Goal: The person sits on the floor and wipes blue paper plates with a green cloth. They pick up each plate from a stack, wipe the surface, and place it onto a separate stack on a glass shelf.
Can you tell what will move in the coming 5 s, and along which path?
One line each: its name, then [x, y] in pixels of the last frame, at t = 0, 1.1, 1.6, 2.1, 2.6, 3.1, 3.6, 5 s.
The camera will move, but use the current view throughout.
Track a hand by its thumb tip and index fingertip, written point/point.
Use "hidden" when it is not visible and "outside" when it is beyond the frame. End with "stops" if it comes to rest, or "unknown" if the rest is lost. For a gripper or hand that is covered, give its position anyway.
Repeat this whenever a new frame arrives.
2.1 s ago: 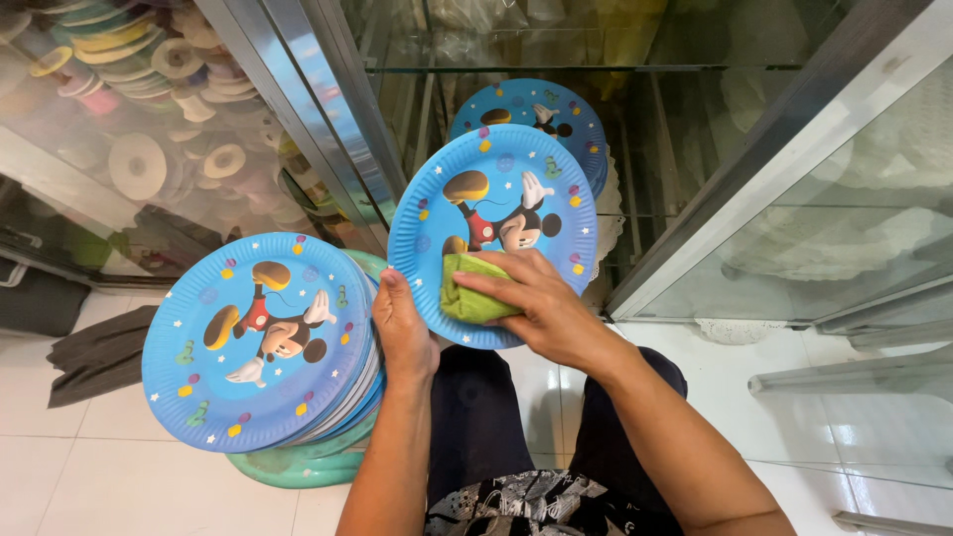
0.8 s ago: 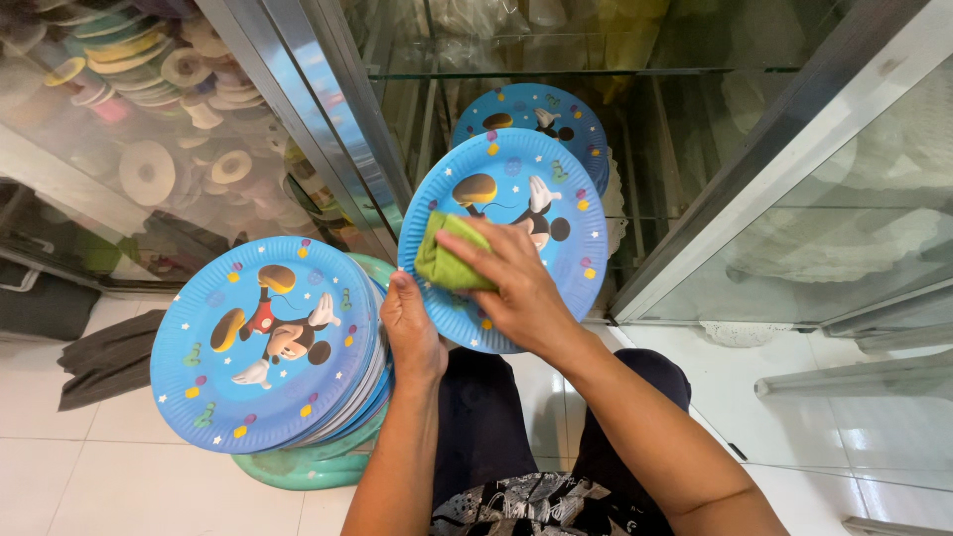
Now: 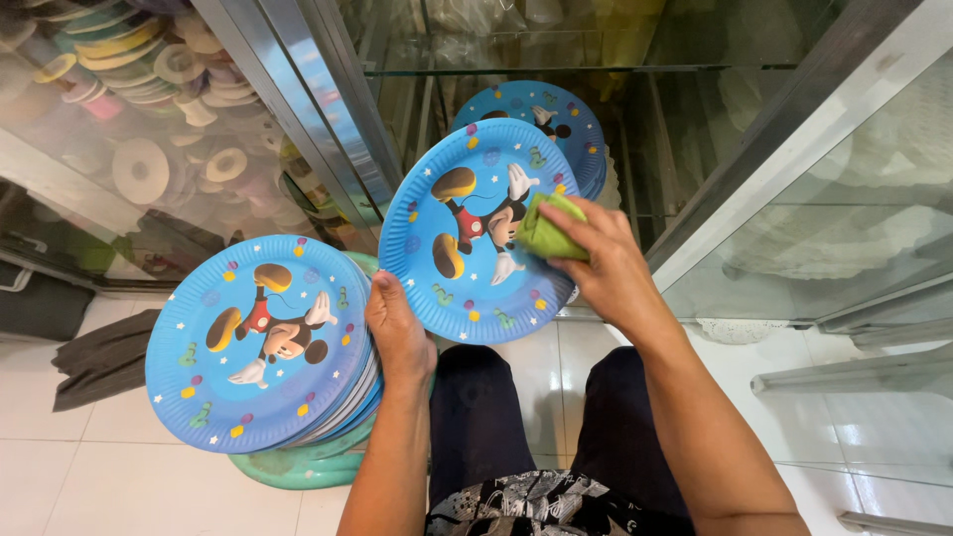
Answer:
green cloth: [551, 226] [495, 296] [588, 187] [513, 184] [475, 276] [570, 233] [520, 188] [628, 131]
blue Mickey Mouse paper plate: [479, 231] [488, 228] [506, 240] [527, 247] [509, 234] [504, 232] [547, 240] [518, 146]
left hand: [370, 265]/[415, 264] [376, 258]/[417, 255] [399, 261]/[435, 280] [420, 267]/[447, 297] [405, 258]/[439, 267] [407, 251]/[440, 265] [447, 246]/[476, 268] [458, 144]/[437, 138]
right hand: [554, 263]/[542, 207] [508, 325]/[474, 285] [578, 221]/[589, 159] [508, 219]/[515, 154] [484, 305]/[456, 257] [570, 268]/[557, 212] [518, 218]/[519, 158] [618, 131]/[643, 95]

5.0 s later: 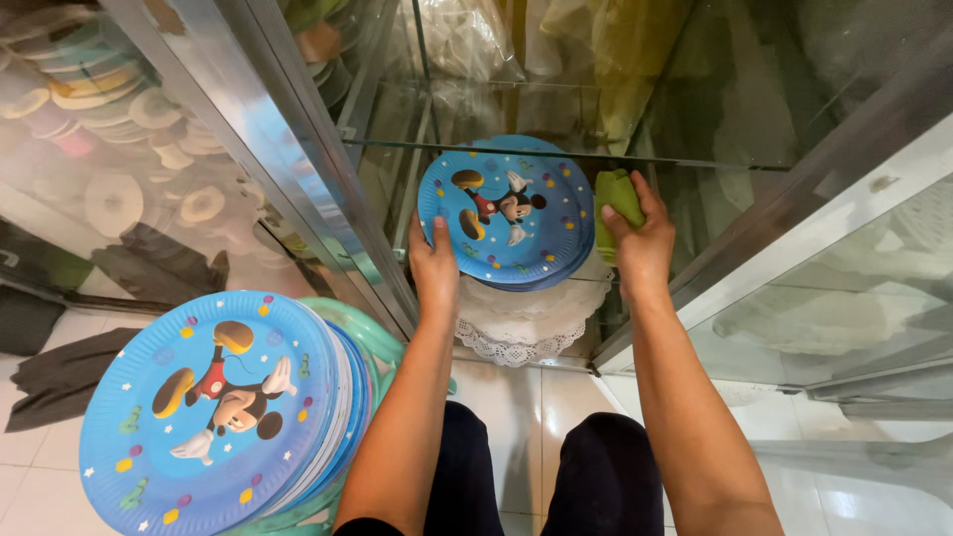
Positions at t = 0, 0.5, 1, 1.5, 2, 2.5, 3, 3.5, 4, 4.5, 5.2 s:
green cloth: [616, 208] [597, 226] [612, 228] [580, 250] [428, 325] [293, 403] [288, 404] [281, 402] [328, 357] [362, 428] [476, 333]
blue Mickey Mouse paper plate: [209, 409] [209, 409] [209, 409] [209, 409] [209, 409] [209, 409] [216, 407] [121, 457] [352, 378] [370, 330] [457, 361]
left hand: [440, 211]/[420, 200] [441, 219]/[420, 207] [447, 211]/[429, 197] [450, 236]/[422, 208] [312, 346]/[278, 310] [137, 395]/[87, 382] [132, 400]/[82, 390] outside [241, 407]/[252, 372] [250, 396]/[260, 363] [347, 410]/[360, 380]
right hand: [607, 208]/[634, 174] [594, 212]/[615, 192] [612, 216]/[631, 195] [581, 240]/[606, 209] [418, 321]/[437, 265] [277, 406]/[291, 335] [273, 407]/[285, 337] [277, 422]/[269, 353] [322, 384]/[333, 309] [378, 459]/[334, 427] [460, 359]/[484, 301]

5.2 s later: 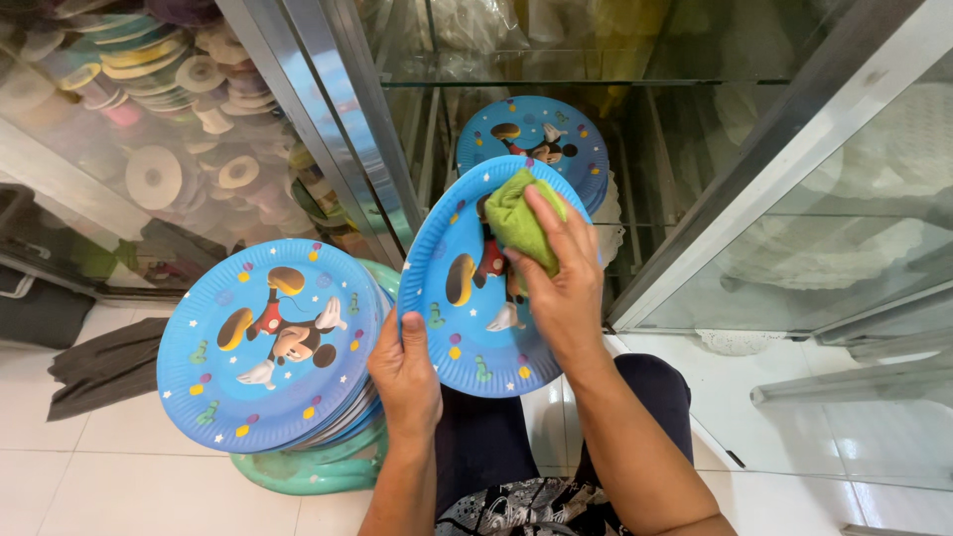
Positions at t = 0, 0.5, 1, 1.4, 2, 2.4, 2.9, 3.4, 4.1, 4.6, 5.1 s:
green cloth: [524, 220] [443, 322] [521, 272] [548, 215] [443, 319] [517, 288] [553, 188] [505, 189] [427, 291] [504, 259] [533, 197]
blue Mickey Mouse paper plate: [497, 275] [467, 269] [457, 269] [488, 275] [472, 265] [444, 249] [479, 261] [492, 269] [486, 269] [459, 254] [500, 262]
left hand: [405, 314]/[413, 292] [362, 318]/[387, 350] [358, 322]/[381, 352] [391, 317]/[420, 306] [364, 320]/[385, 303] [334, 314]/[365, 308] [367, 320]/[395, 316] [384, 318]/[411, 308] [371, 317]/[403, 301] [354, 315]/[385, 304] [398, 298]/[431, 290]
right hand: [509, 250]/[532, 187] [475, 345]/[424, 313] [536, 308]/[510, 255] [539, 248]/[554, 189] [460, 347]/[425, 311] [531, 316]/[493, 274] [536, 221]/[559, 154] [489, 218]/[516, 146] [428, 330]/[404, 270] [506, 296]/[488, 232] [521, 234]/[543, 163]

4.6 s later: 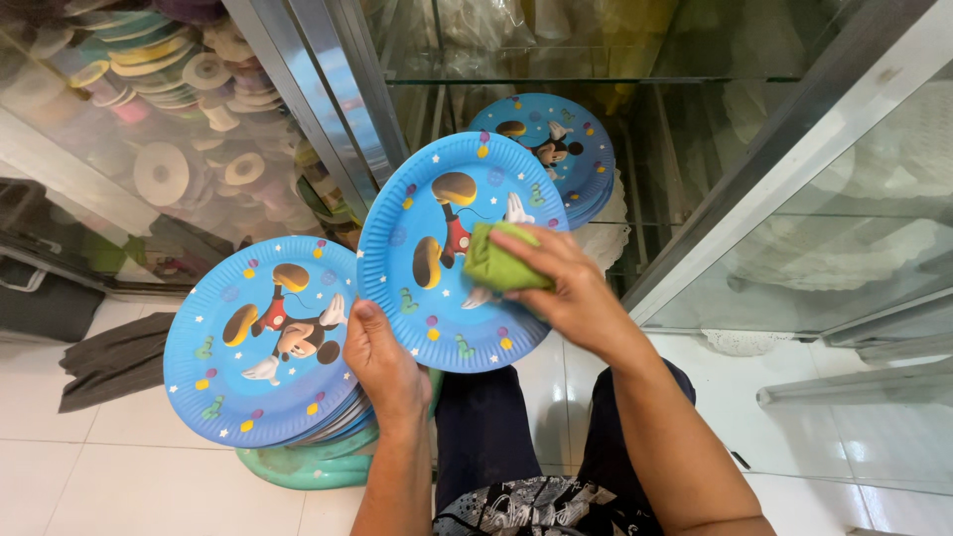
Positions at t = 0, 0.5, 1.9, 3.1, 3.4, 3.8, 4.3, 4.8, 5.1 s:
green cloth: [508, 258] [537, 195] [620, 189] [623, 170] [622, 170] [628, 186] [531, 226] [368, 290] [360, 299]
blue Mickey Mouse paper plate: [463, 252] [503, 261] [521, 178] [531, 154] stops
left hand: [358, 312]/[389, 301] [402, 295]/[435, 287] [438, 203]/[432, 190] [473, 164]/[455, 153] [473, 159]/[457, 149] [484, 173]/[457, 157] [423, 246]/[402, 207] [204, 321]/[167, 311] [190, 331]/[160, 330]
right hand: [510, 294]/[492, 230] [525, 232]/[548, 161] [603, 190]/[618, 149] [627, 156]/[633, 142] [624, 156]/[630, 141] [632, 175]/[640, 157] [530, 214]/[537, 180] [356, 284]/[360, 236] [347, 294]/[351, 244]

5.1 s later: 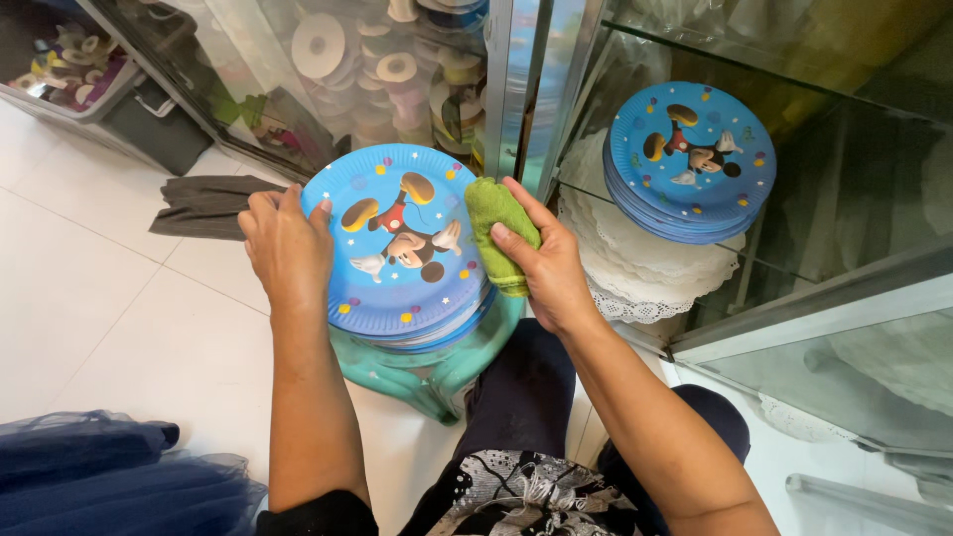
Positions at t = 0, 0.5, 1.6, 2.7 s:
green cloth: [500, 235] [500, 238] [601, 192] [661, 234]
blue Mickey Mouse paper plate: [392, 238] [387, 236] [548, 224] [577, 209]
left hand: [324, 206]/[298, 195] [315, 210]/[290, 176] [462, 232]/[467, 211] [474, 241]/[484, 211]
right hand: [493, 226]/[509, 178] [493, 226]/[509, 180] [583, 202]/[620, 141] [641, 270]/[657, 208]

